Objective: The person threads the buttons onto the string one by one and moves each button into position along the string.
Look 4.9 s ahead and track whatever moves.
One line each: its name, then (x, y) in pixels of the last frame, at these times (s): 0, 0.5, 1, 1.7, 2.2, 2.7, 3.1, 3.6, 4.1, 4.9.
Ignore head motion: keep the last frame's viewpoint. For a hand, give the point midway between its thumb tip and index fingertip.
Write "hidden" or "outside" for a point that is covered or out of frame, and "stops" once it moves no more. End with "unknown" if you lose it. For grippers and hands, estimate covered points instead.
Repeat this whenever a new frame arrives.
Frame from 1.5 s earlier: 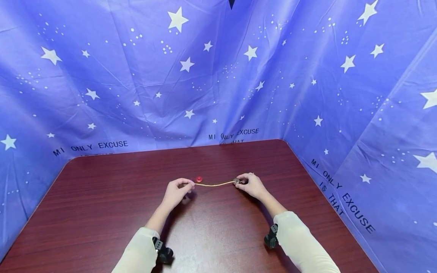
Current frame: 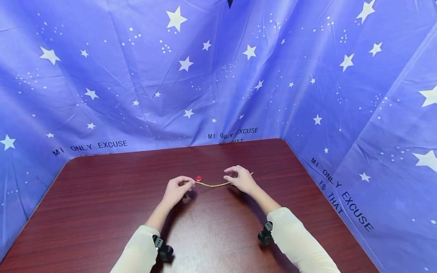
left hand: (196, 183) (197, 182) (199, 183) (200, 184) (200, 184) (199, 185) (196, 184) (190, 184) (182, 184) (178, 184)
right hand: (227, 176) (213, 178) (205, 181) (203, 186) (204, 187) (205, 186) (208, 186) stops

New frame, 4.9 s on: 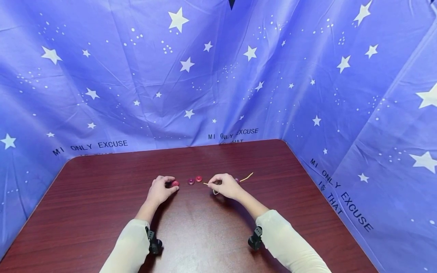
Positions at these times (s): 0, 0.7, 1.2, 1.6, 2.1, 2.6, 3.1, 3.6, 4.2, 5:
red button: (175, 184) (175, 184) (176, 184) (179, 183) (186, 181) (190, 181) (194, 182) (195, 182) stops
left hand: (178, 184) (179, 185) (179, 186) (183, 185) (189, 184) (193, 183) (197, 184) (198, 184) stops

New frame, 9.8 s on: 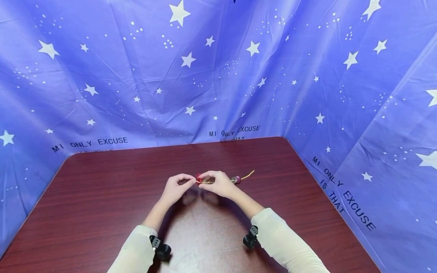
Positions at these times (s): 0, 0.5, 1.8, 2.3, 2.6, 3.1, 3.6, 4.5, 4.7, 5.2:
red button: (199, 180) (205, 181) (213, 179) (217, 178) (218, 178) (222, 179) (225, 178) (228, 179) stops
right hand: (201, 184) (207, 183) (215, 182) (219, 181) (220, 181) (223, 181) (227, 181) (229, 181) stops

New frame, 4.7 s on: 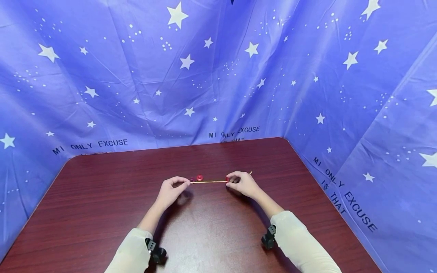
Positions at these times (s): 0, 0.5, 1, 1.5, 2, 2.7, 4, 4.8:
left hand: (191, 184) (191, 184) (192, 184) (192, 185) (192, 185) (192, 185) (196, 183) (201, 183)
right hand: (229, 182) (230, 182) (231, 184) (231, 185) (232, 186) (235, 185) (216, 177) (201, 182)

